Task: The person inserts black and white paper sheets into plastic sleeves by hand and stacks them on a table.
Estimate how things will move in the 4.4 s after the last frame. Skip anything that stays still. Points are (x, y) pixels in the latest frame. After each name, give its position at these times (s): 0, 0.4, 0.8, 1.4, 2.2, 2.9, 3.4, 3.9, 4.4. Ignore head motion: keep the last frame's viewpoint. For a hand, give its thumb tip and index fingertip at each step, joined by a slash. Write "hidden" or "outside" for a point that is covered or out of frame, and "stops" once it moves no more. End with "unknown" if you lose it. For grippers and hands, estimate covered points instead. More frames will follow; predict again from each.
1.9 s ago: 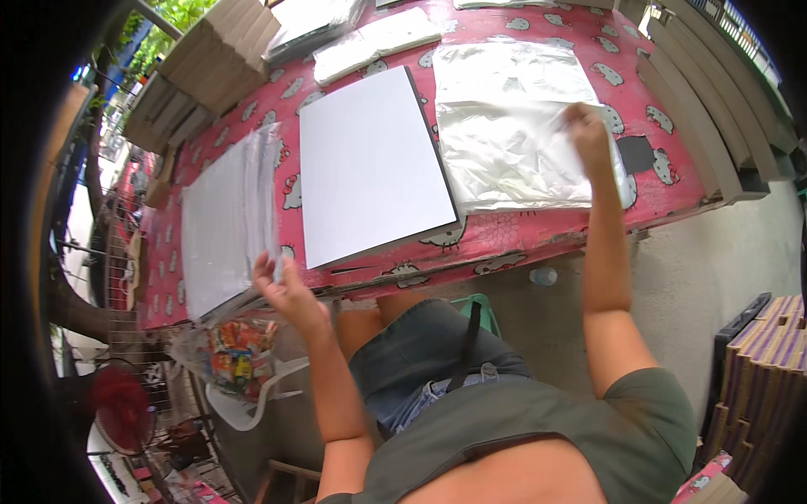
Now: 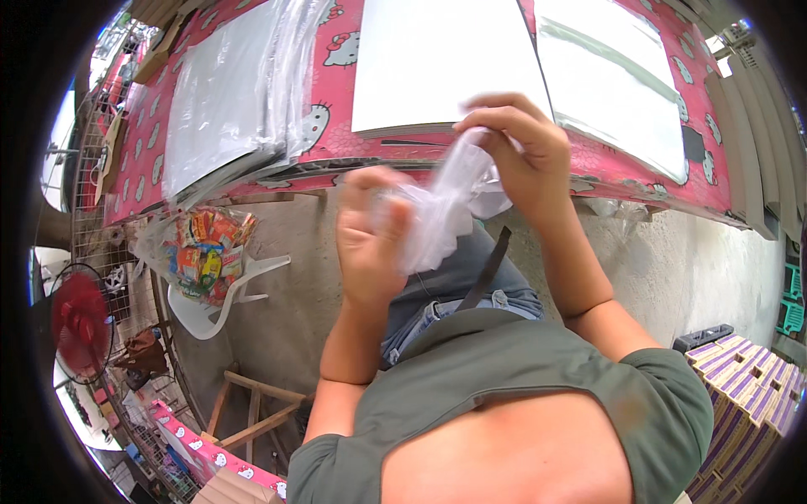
black and white paper sheet: (448, 57) (448, 57) (448, 57) (448, 57) (447, 56) outside outside (458, 185) (461, 182)
clear plastic sleeve: (444, 208) (448, 257) (514, 241) (429, 233) (452, 141) outside outside (453, 184) (458, 176)
left hand: (399, 200)/(403, 192) (348, 279)/(362, 262) (390, 270)/(394, 255) (275, 250)/(335, 235) (360, 129)/(355, 126) (193, 6)/outside (319, 19)/(314, 12) (383, 308)/(382, 302) (366, 246)/(342, 224)
right hand: (476, 134)/(471, 126) (523, 287)/(500, 257) (540, 237)/(525, 226) (542, 237)/(525, 222) (550, 121)/(554, 104) unknown

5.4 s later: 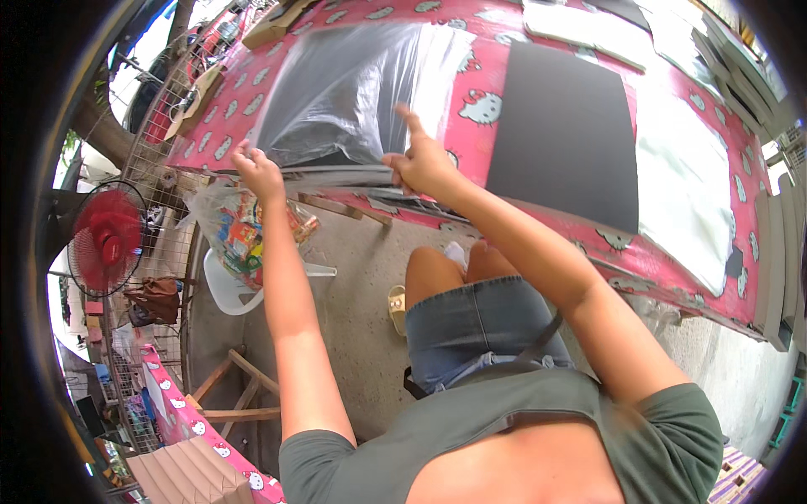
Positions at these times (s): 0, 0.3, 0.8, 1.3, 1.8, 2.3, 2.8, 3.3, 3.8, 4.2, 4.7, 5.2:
clear plastic sleeve: (347, 94) (360, 106) stops
clear plastic sleeve: (681, 208) (681, 208) (681, 215) (686, 235) (431, 307) (345, 383) (365, 383) (412, 357) (414, 363) (377, 385) (402, 360) (541, 270)
left hand: (258, 146)/(249, 139) (276, 163)/(263, 154) (459, 139)/(459, 115) (584, 216)/(582, 202) (378, 256)/(339, 206) (301, 350)/(292, 334) (302, 354)/(301, 350) (355, 326)/(347, 325) (371, 348)/(374, 337) (282, 393)/(289, 368) (330, 365)/(342, 352) (442, 223)/(462, 221)
right hand: (392, 158)/(411, 114) (457, 194)/(459, 169) (701, 189)/(709, 188) (679, 240)/(691, 231) (492, 165)/(483, 144) (340, 250)/(355, 251) (372, 255)/(376, 250) (430, 237)/(423, 230) (455, 295)/(455, 284) (490, 322)/(468, 309) (504, 314)/(499, 299) (615, 278)/(618, 265)

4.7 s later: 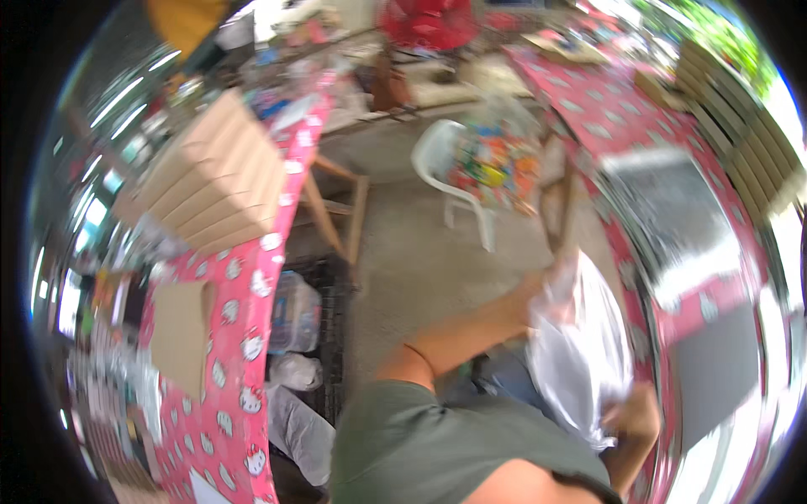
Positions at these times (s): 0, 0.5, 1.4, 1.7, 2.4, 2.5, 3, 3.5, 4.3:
black and white paper sheet: (716, 372) (716, 372) (766, 331) (780, 315) (650, 396) (653, 383) (652, 399) (670, 184) (661, 205)
clear plastic sleeve: (580, 346) (636, 401) (722, 423) (789, 297) (696, 363) (691, 359) (656, 397) (672, 186) (663, 209)
left hand: (563, 295)/(570, 299) (655, 318)/(660, 329) (736, 293)/(748, 299) (744, 270)/(737, 268) (657, 348)/(681, 307) (649, 325)/(668, 297) (610, 346)/(611, 358) (597, 141)/(604, 136) (641, 209)/(638, 196)
right hand: (612, 398)/(617, 388) (650, 458)/(658, 454) unknown

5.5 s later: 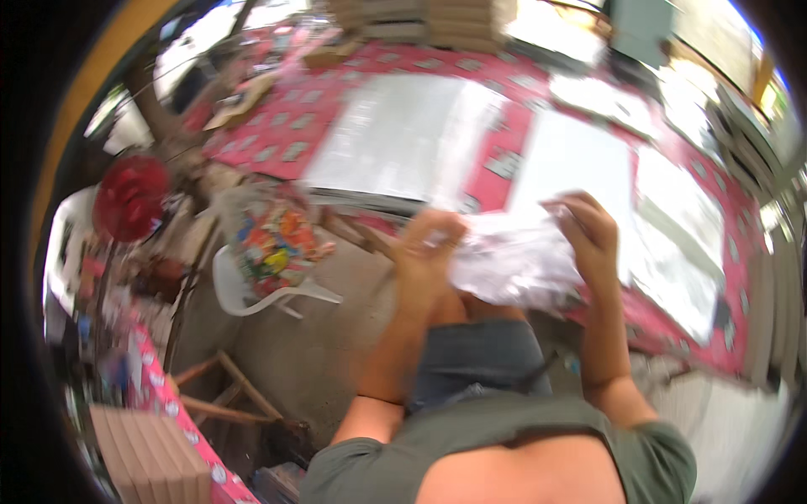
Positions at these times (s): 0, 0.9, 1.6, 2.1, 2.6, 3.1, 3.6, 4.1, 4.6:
black and white paper sheet: (574, 170) (574, 170) (574, 170) (574, 170) (574, 170) (574, 170) (575, 199) (545, 268) (626, 127)
clear plastic sleeve: (511, 258) (511, 302) (532, 301) (526, 311) (539, 321) (566, 309) (577, 260) (544, 333) (631, 106)
left hand: (472, 225)/(467, 221) (460, 283)/(462, 282) (429, 317)/(442, 302) (420, 343)/(440, 336) (457, 334)/(473, 313) (481, 305)/(491, 299) (523, 226)/(518, 223) (444, 290)/(456, 272) (501, 151)/(498, 150)
right hand: (565, 218)/(559, 211) (626, 232)/(598, 197) (555, 269)/(537, 266) (530, 334)/(518, 316) (539, 316)/(527, 304) (604, 307)/(599, 299) (626, 268)/(637, 277) (668, 314)/(670, 297) (682, 217)/(682, 204)

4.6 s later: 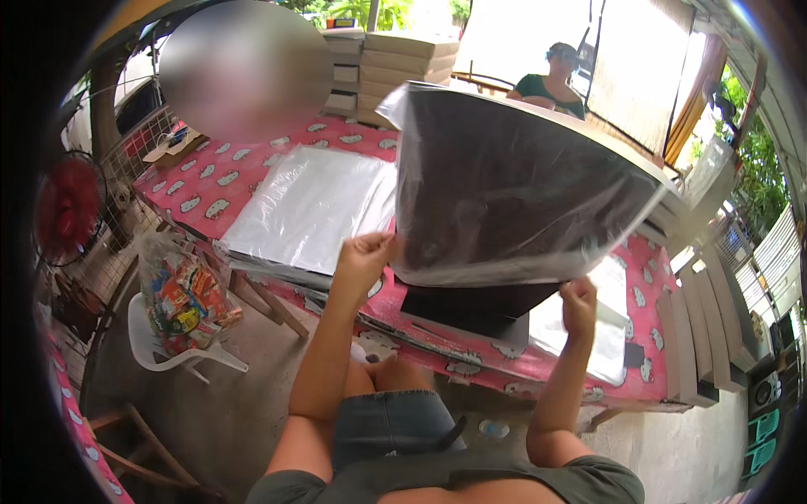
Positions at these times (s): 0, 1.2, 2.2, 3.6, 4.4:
black and white paper sheet: (511, 202) (464, 307) (465, 361) (318, 213) (318, 213)
clear plastic sleeve: (517, 183) (471, 210) (467, 358) (324, 216) (324, 216)
clear plastic sleeve: hidden hidden hidden (567, 321) (449, 338)
left hand: (394, 231)/(392, 230) (391, 225)/(382, 201) (381, 388)/(386, 387) (270, 233)/(262, 229) (445, 309)/(446, 308)
right hand: (566, 272)/(567, 261) (551, 230)/(552, 216) (505, 452)/(506, 444) (576, 309)/(574, 304) (479, 303)/(478, 302)

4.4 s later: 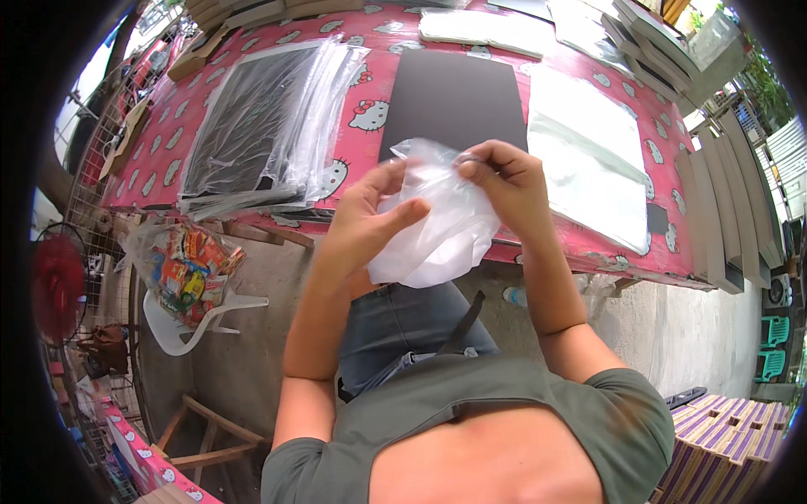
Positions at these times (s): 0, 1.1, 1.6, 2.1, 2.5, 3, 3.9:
clear plastic sleeve: (431, 220) (415, 216) (406, 224) (421, 220) (415, 238) (426, 241) (467, 246)
clear plastic sleeve: hidden (754, 234) (496, 278) (657, 135) (599, 165) stops
left hand: (416, 185)/(420, 182) (275, 197)/(305, 187) (347, 190)/(371, 200) (312, 215)/(324, 206) (367, 209)/(363, 178) (374, 226)/(382, 250) (338, 231)/(360, 229)
right hand: (461, 167)/(461, 166) (660, 171)/(660, 164) (456, 205)/(443, 190) (642, 215)/(652, 206) (408, 224)/(399, 194) (446, 170)/(449, 170) (546, 172)/(525, 179)

